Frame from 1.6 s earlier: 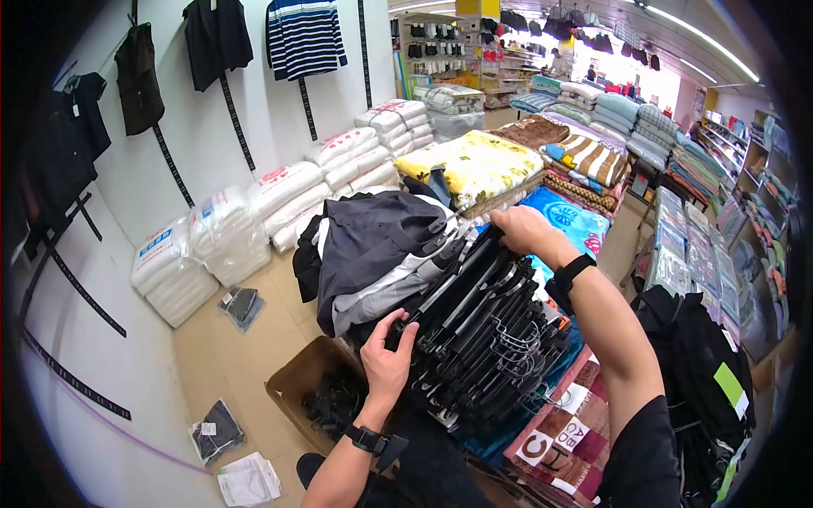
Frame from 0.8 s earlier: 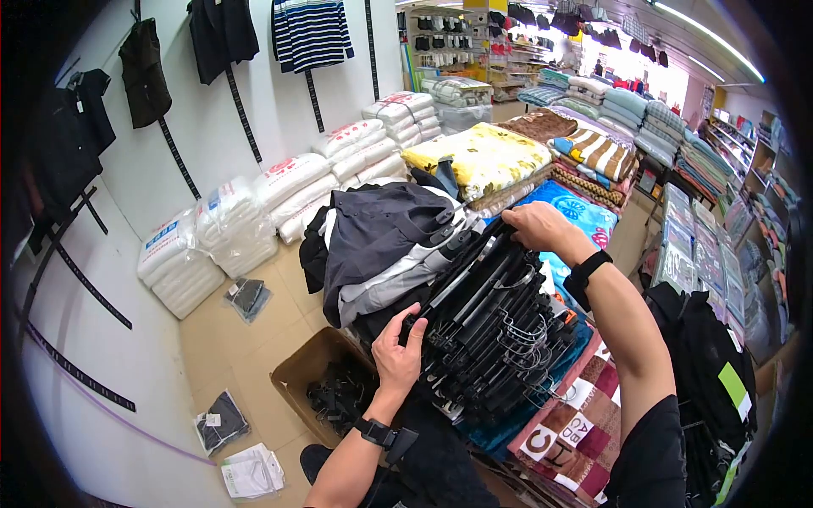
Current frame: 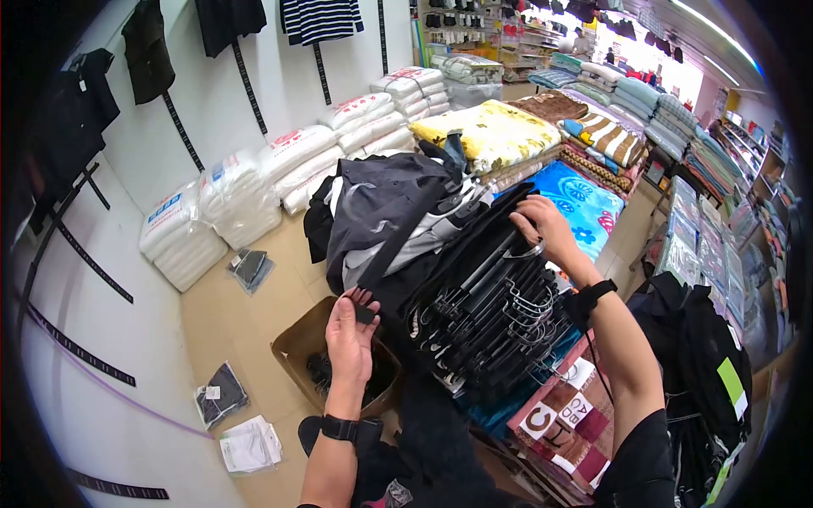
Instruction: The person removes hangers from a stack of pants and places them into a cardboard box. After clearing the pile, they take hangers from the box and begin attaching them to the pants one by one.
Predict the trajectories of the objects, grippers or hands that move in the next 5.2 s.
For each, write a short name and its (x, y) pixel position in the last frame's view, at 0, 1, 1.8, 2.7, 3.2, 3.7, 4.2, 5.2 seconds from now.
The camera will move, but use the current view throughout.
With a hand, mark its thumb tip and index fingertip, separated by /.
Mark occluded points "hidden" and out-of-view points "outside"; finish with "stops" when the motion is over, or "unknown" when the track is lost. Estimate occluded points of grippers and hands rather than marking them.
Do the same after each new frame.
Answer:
black clip hanger: (404, 234) (334, 376) hidden hidden hidden hidden hidden hidden
black clip hanger: (480, 276) (480, 276) (480, 276) (479, 263) (480, 253) (475, 259) (478, 262) (452, 243)
left hand: (341, 301)/(357, 290) (341, 390)/(340, 391) (403, 344)/(387, 324) (444, 304)/(431, 289) (438, 302)/(426, 285) (446, 302)/(431, 285) (445, 303)/(435, 291) (396, 309)/(400, 299)
right hand: (517, 215)/(520, 212) (515, 220)/(513, 220) (513, 223)/(513, 221) (524, 213)/(517, 201) (534, 216)/(528, 195) (527, 208)/(531, 213) (535, 212)/(541, 217) (523, 206)/(524, 175)

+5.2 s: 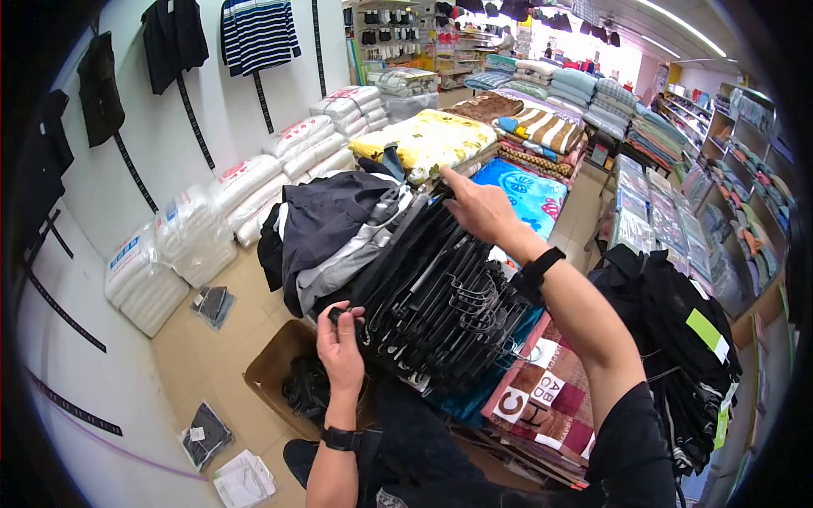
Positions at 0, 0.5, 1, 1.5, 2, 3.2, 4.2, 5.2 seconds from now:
black clip hanger: (391, 248) (268, 342) (302, 393) (302, 398) (292, 394) hidden hidden hidden
left hand: (343, 313)/(347, 304) (260, 402)/(270, 394) (294, 420)/(306, 421) (324, 420)/(309, 425) (349, 429)/(348, 429) (348, 415)/(337, 408) (374, 317)/(380, 315) (406, 315)/(395, 302)
right hand: (451, 202)/(447, 174) (441, 238)/(449, 227) (440, 244)/(448, 231) (445, 241)/(447, 228) (453, 237)/(456, 226) (444, 242)/(448, 231) stops

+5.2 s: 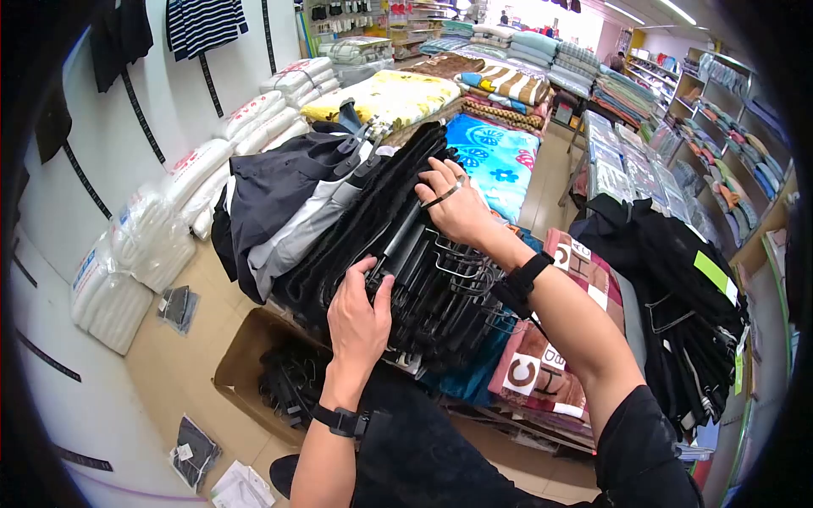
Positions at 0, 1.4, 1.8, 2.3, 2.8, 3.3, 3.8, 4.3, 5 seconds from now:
black clip hanger: (401, 236) (407, 218) (405, 216) (404, 219) (403, 218) (400, 220) (400, 216) (392, 205) (275, 403)
left hand: (387, 278)/(370, 263) (371, 272)/(359, 262) unknown
right hand: (423, 194)/(422, 181) (459, 163)/(454, 138) (451, 151)/(452, 152) (450, 151)/(454, 152) (450, 154)/(456, 158) (454, 153)/(461, 160) (463, 145)/(469, 148) (448, 125)/(448, 115) (432, 206)/(435, 178)

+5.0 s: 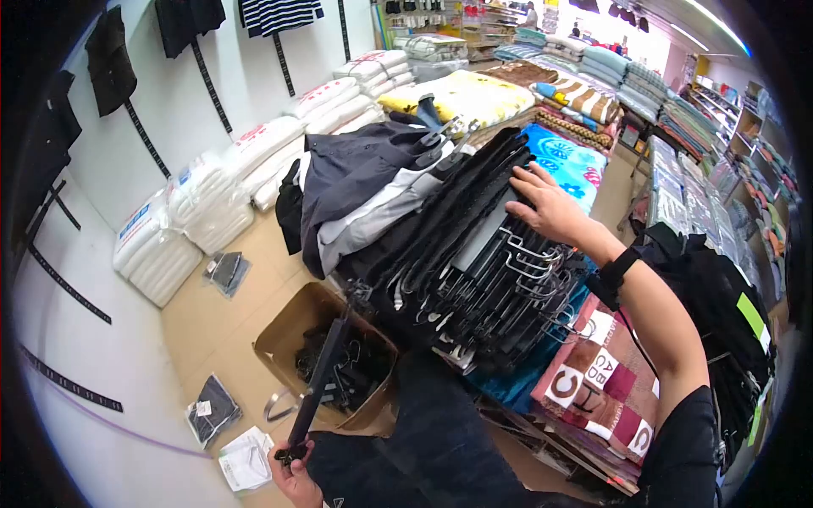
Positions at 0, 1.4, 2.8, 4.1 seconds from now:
left hand: (292, 460)/(284, 440) (360, 425)/(360, 417) (455, 306)/(442, 275) (443, 288)/(424, 270)
right hand: (511, 207)/(515, 181) (508, 207)/(514, 180) (507, 210)/(515, 182) (534, 177)/(523, 156)

